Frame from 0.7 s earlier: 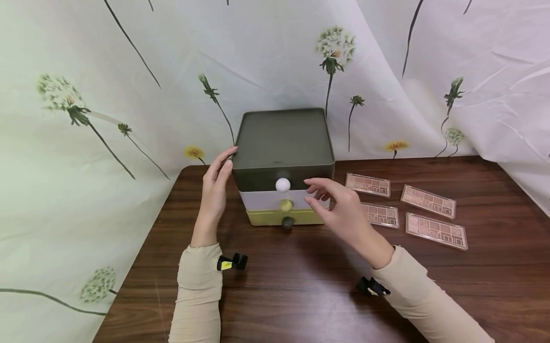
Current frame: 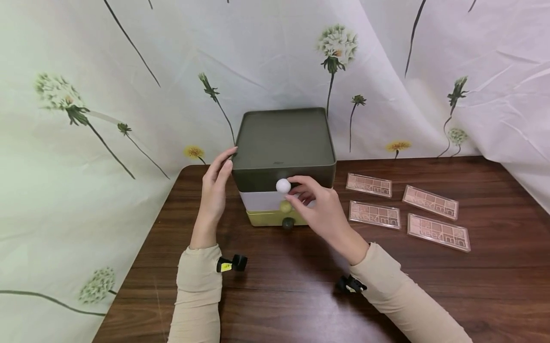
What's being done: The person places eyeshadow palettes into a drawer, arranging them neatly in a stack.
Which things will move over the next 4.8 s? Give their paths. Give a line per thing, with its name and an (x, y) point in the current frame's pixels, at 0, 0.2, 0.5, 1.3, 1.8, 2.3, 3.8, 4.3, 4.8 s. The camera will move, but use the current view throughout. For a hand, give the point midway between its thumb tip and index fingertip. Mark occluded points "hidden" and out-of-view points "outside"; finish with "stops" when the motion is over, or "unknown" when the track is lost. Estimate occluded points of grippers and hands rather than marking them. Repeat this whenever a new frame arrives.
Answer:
dark green drawer with white knob: (283, 178) (283, 179) (283, 179) (284, 186) (284, 192) (284, 203) (286, 234) stops
right hand: (275, 191) (271, 190) (269, 189) (269, 195) (271, 203) (271, 216) (275, 249) (275, 249) (271, 249)

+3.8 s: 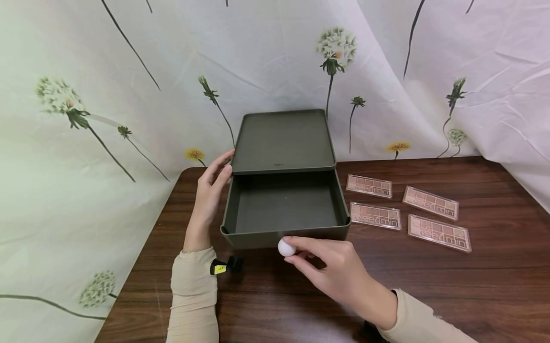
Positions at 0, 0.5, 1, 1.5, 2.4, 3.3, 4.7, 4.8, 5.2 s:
pink eyeshadow palette: (439, 232) (439, 232) (439, 232) (439, 232) (439, 232) (439, 232) (430, 228) stops
right hand: (276, 250) (276, 251) (272, 250) (301, 254) (389, 232) (420, 231) (417, 230) stops

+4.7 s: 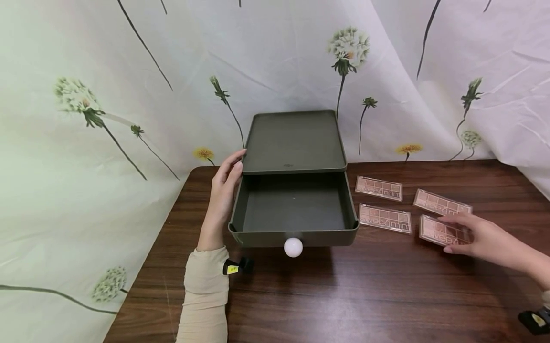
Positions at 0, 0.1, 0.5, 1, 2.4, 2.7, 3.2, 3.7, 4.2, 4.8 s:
pink eyeshadow palette: (445, 232) (445, 233) (443, 234) (434, 226) (351, 197) (329, 195) (301, 196) (294, 207) (299, 212) (301, 211)
right hand: (428, 234) (428, 233) (426, 235) (414, 228) (334, 199) (312, 199) (285, 201) (274, 212) (280, 217) (280, 212)

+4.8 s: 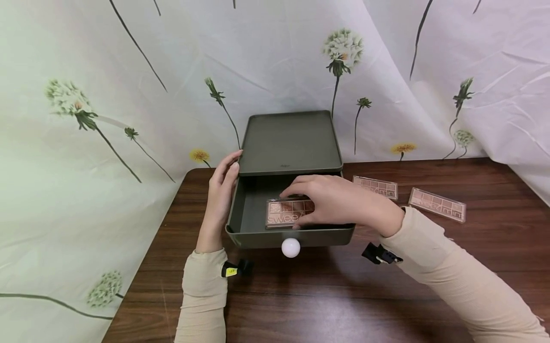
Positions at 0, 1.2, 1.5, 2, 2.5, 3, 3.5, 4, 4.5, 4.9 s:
pink eyeshadow palette: (380, 218) (380, 218) (380, 218) (380, 218) (378, 217) (378, 217) (382, 209) (391, 199) (387, 196) (368, 193)
right hand: (277, 213) (358, 196) (365, 203) (369, 210) (365, 218) (362, 218) (367, 210) (375, 200) (373, 200) (352, 197)

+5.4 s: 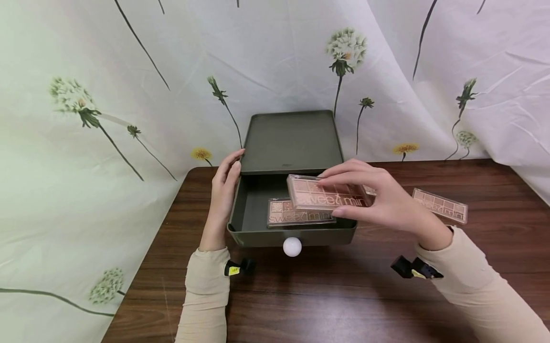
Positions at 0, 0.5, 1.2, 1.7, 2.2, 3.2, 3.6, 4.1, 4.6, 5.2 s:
pink eyeshadow palette: (327, 194) (297, 204) (296, 210) stops
right hand: (315, 199) (286, 208) (281, 212) (280, 217) (287, 202) (380, 181) (402, 183) (420, 189) (425, 198) (414, 201)

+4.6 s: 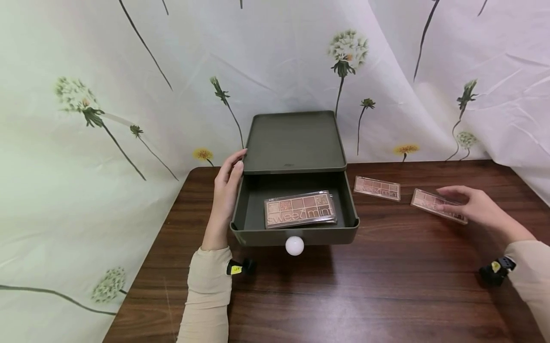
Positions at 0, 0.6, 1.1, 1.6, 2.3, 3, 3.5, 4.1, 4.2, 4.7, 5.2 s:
pink eyeshadow palette: (439, 206) (435, 204) (435, 204) (437, 201) (442, 196) hidden (403, 192) (352, 190) (341, 191) (309, 198) (303, 205)
right hand: (425, 198) (414, 202) (414, 202) (420, 197) (422, 196) (408, 192) (379, 196) (330, 196) (319, 197) (289, 206) (282, 211)

